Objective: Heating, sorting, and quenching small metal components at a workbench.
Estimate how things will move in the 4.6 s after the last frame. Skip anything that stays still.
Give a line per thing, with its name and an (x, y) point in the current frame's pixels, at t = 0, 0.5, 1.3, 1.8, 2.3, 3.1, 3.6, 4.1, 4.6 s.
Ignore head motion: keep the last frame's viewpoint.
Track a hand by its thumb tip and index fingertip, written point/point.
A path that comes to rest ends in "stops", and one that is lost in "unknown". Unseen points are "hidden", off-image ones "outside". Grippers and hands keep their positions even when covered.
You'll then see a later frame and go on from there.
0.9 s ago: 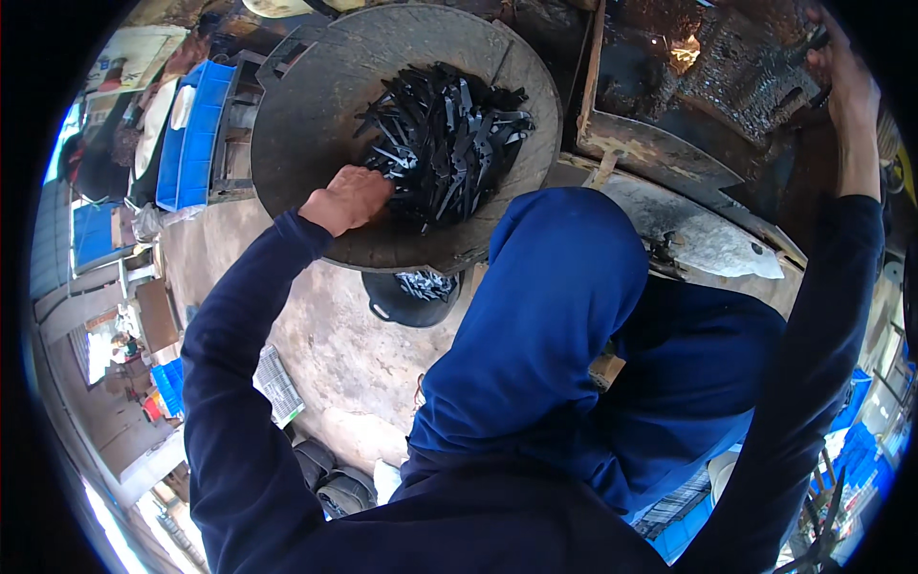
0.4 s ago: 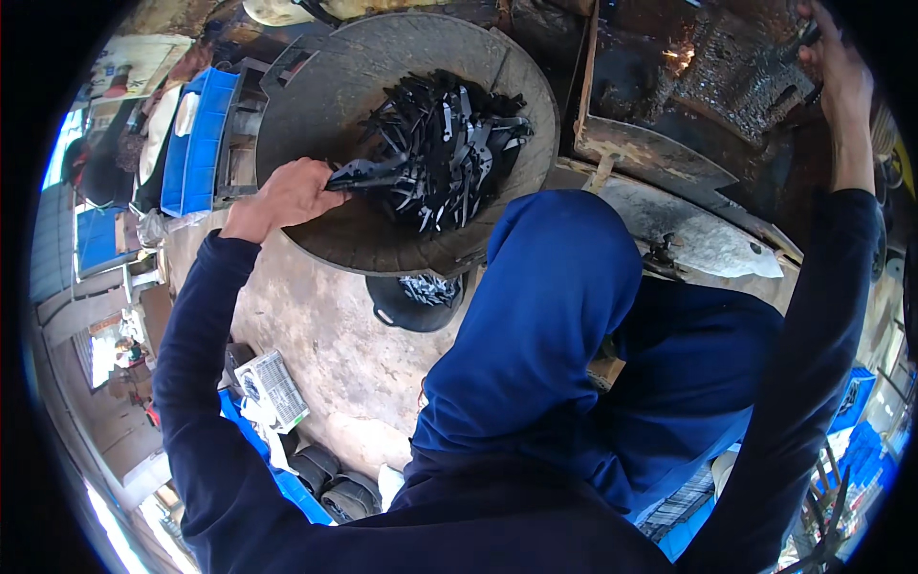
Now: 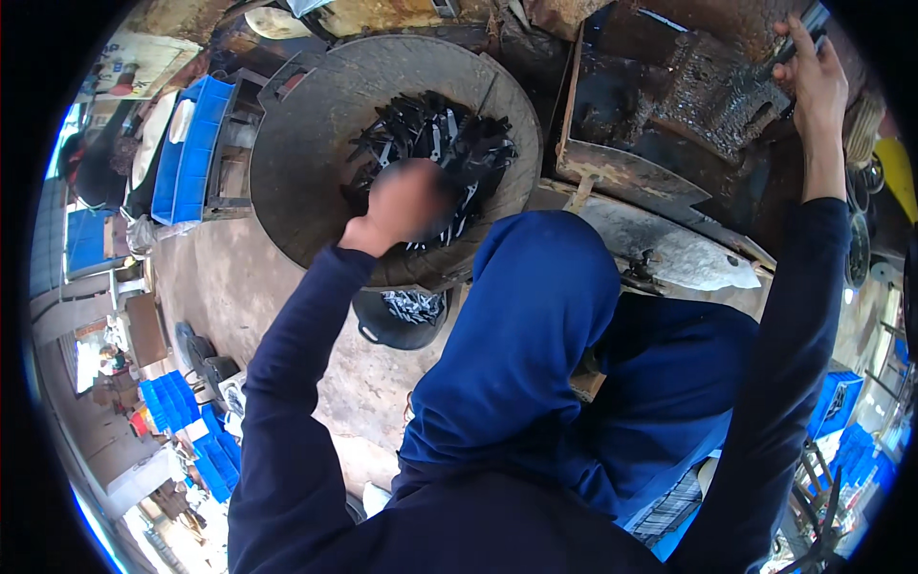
black metal scissor blank: hidden hidden hidden (444, 123) (570, 3) (690, 109) (717, 78) (743, 84) (692, 109)
ground silver-gray scissor blank: hidden hidden hidden hidden hidden hidden hidden (784, 162) (798, 178)
dark metal blank with shiny tip: hidden hidden hidden hidden (787, 244) (795, 192) (818, 178) (822, 179) (837, 195)
steel grinding jig lever: (786, 50) (788, 53) (781, 53) (784, 53) (776, 128) (719, 281) stops
left hand: (440, 196)/(429, 168) (448, 168)/(433, 160) (463, 140)/(442, 133) (441, 130)/(437, 128) (542, 27)/(584, 12) (669, 106)/(664, 94) (728, 93)/(712, 102) (747, 113)/(738, 115) (669, 111)/(678, 104)
right hand: (790, 17)/(779, 20) (790, 16)/(781, 21) (792, 14)/(793, 21) (787, 17)/(778, 21) (751, 243)/(756, 210) (778, 192)/(771, 180) (807, 159)/(795, 146) (810, 153)/(793, 141) (829, 173)/(807, 161)

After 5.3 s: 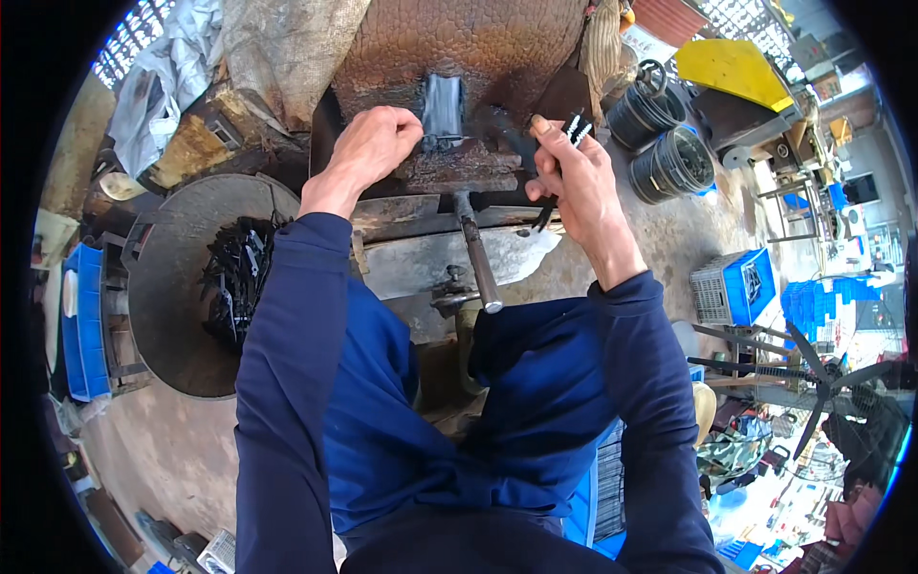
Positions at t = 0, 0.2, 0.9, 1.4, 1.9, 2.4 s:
dark metal blank with shiny tip: (572, 139) (573, 172) (512, 267) (544, 40) (529, 0) outside
steel grinding jig lever: (478, 255) (478, 255) (484, 233) (496, 77) (495, 26) (497, 28)
left hand: (413, 131)/(411, 128) (398, 129)/(395, 127) (393, 114)/(388, 119) (439, 87)/(438, 90) (448, 84)/(449, 89) (413, 79)/(418, 77)
right hand: (544, 122)/(535, 136) (531, 167)/(528, 170) (508, 255)/(473, 235) (496, 50)/(501, 49) (489, 5)/(489, 11) (491, 2)/(491, 7)

